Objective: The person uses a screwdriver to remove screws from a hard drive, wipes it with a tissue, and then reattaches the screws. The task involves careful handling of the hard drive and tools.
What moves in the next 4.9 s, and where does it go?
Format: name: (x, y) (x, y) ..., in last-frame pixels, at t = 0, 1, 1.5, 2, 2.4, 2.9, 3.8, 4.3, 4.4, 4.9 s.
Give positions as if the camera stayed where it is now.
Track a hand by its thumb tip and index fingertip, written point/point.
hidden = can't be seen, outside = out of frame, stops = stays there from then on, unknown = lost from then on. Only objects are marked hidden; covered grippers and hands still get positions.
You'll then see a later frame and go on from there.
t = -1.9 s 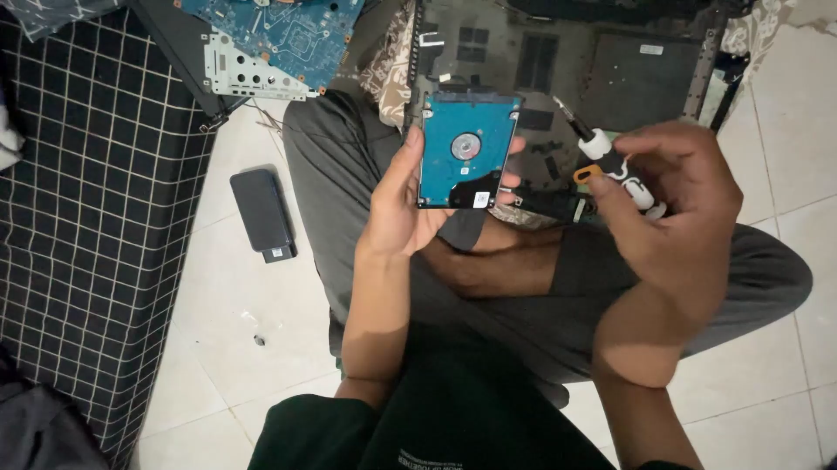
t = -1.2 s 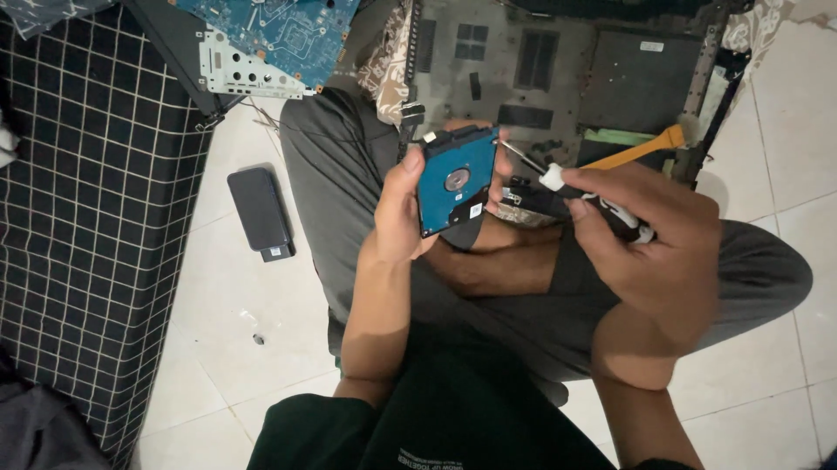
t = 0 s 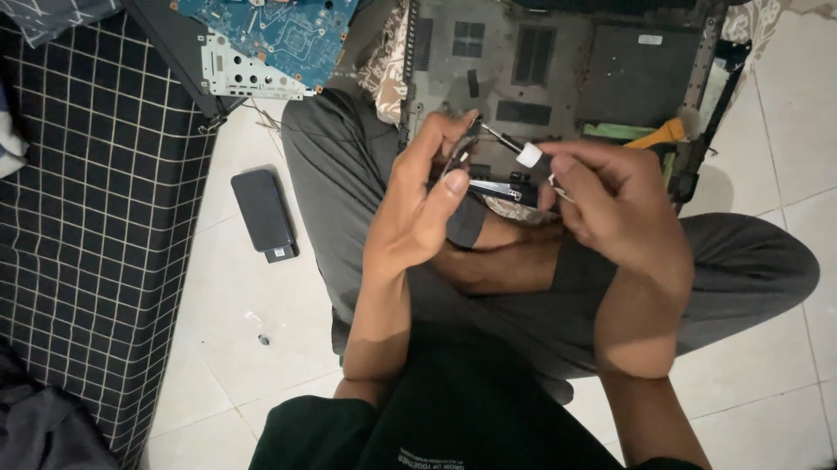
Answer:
left hand: (461, 169)/(471, 156) (443, 160)/(476, 153) (443, 149)/(491, 157) (446, 149)/(494, 157) (455, 147)/(494, 155) (481, 148)/(499, 153) (482, 149)/(497, 154) (476, 148)/(490, 152) (478, 149)/(494, 154) (470, 150)/(497, 167)
right hand: (559, 161)/(527, 149) (550, 154)/(538, 180) (550, 154)/(547, 168) (553, 157)/(548, 170) (555, 157)/(547, 173) (558, 162)/(546, 153) (533, 173)/(558, 160) (525, 167)/(551, 160) (526, 169)/(550, 158) (533, 186)/(544, 167)

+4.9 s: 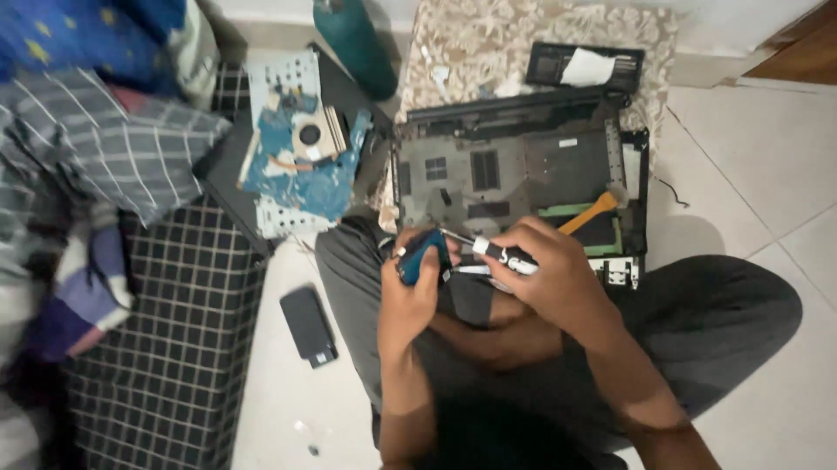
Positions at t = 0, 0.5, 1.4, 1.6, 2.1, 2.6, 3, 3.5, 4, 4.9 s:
blue laptop hard drive: (421, 257) (429, 259) (436, 246) stops
black and white screwdriver: (492, 251) (499, 253) (514, 242) (515, 241) (512, 241) stops
left hand: (431, 240)/(457, 249) (442, 249)/(461, 255) (451, 233)/(463, 229) (451, 233)/(463, 229) (446, 236)/(459, 228) (442, 236)/(456, 231) (443, 236)/(457, 230) stops
right hand: (491, 260)/(495, 245) (493, 260)/(495, 250) (507, 248)/(510, 236) (507, 248)/(507, 235) (505, 248)/(501, 236) (505, 243)/(492, 236) (509, 242)/(494, 232) (506, 239)/(497, 233) stops

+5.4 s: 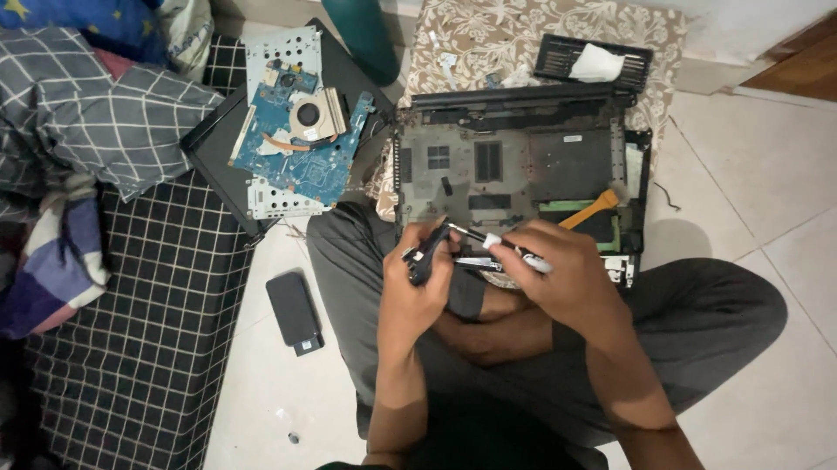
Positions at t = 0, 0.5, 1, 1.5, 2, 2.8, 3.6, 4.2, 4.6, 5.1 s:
blue laptop hard drive: (426, 253) (429, 250) (430, 251) (433, 250) (433, 249) (443, 250) (434, 246) (435, 255) (419, 257) (430, 254)
left hand: (442, 240)/(454, 238) (442, 238)/(453, 236) (445, 238)/(457, 236) (449, 236)/(458, 232) (448, 239)/(460, 232) (459, 241)/(465, 238) (447, 232)/(458, 227) (452, 245)/(462, 233) (432, 243)/(438, 226) (442, 241)/(447, 225)
right hand: (497, 250)/(497, 245) (495, 250)/(495, 240) (495, 257)/(496, 235) (497, 256)/(495, 233) (499, 258)/(491, 234) (509, 273)/(467, 221) (504, 261)/(464, 219) (511, 248)/(472, 231) (500, 248)/(483, 227) (502, 251)/(483, 234)

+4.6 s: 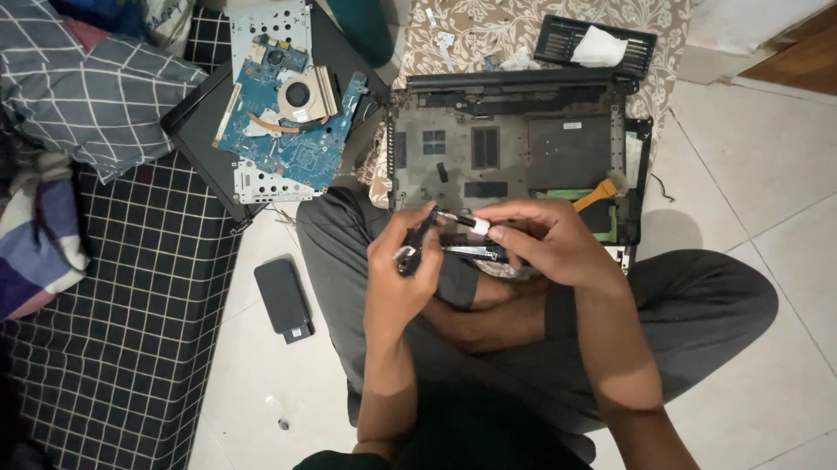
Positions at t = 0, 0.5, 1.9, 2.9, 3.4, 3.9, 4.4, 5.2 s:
blue laptop hard drive: (416, 243) (428, 240) (435, 236) (420, 240) (420, 240) (422, 239) stops
left hand: (430, 228)/(436, 211) (440, 227)/(446, 211) (452, 223)/(456, 214) (436, 225)/(444, 209) (433, 225)/(442, 208) (436, 225)/(447, 214) stops
right hand: (499, 235)/(481, 213) (501, 238)/(482, 220) (495, 232)/(502, 220) (501, 239)/(496, 216) (497, 231)/(498, 223) stops

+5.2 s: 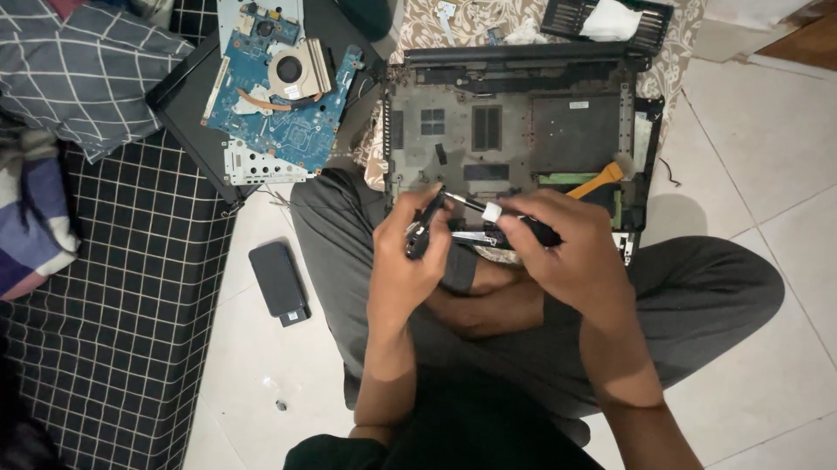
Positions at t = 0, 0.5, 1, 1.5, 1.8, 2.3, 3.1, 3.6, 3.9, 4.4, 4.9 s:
black and white screwdriver: (504, 217) (500, 218) (498, 220) (495, 220) (500, 220) (500, 239) (503, 232) (533, 222) (614, 176) (574, 166) (587, 168)
left hand: (440, 211)/(449, 195) (435, 211)/(446, 197) (437, 209)/(446, 202) (433, 208)/(443, 204) (433, 209)/(445, 201) (449, 217)/(455, 199) (452, 218)/(456, 217) (449, 219)/(460, 210) (430, 214)/(438, 203) stops
right hand: (501, 218)/(498, 213) (501, 215)/(495, 214) (500, 220)/(495, 219) (494, 223)/(487, 210) (490, 235)/(493, 191) (498, 248)/(462, 198) (494, 230)/(458, 197) (525, 226)/(490, 190) (608, 183)/(587, 150) (570, 172)/(559, 145) (575, 169)/(568, 141)

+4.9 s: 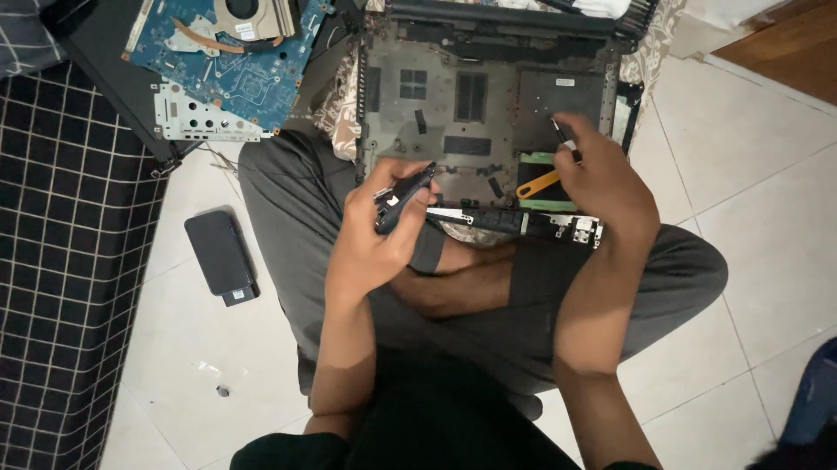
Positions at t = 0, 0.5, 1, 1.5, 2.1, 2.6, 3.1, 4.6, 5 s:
blue laptop hard drive: (403, 198) (404, 198) (404, 195) (405, 195) (426, 211) (420, 204) (420, 204) (413, 193) (422, 202)
black and white screwdriver: (572, 146) (571, 148) (573, 157) (581, 148) (552, 186) (498, 218) (490, 217) (483, 224) (487, 227)
left hand: (421, 188)/(432, 174) (422, 185)/(436, 171) (421, 184)/(433, 170) (426, 185)/(437, 172) (429, 200)/(467, 177) (424, 195)/(462, 170) (422, 190)/(460, 184) (421, 196)/(440, 155) (419, 212)/(443, 164)
right hand: (561, 147)/(553, 117) (561, 146)/(554, 126) (560, 156)/(544, 126) (568, 148)/(567, 112) (539, 196)/(545, 159) (497, 230)/(488, 206) (489, 227)/(482, 203) (482, 234)/(476, 211) (491, 233)/(467, 209)

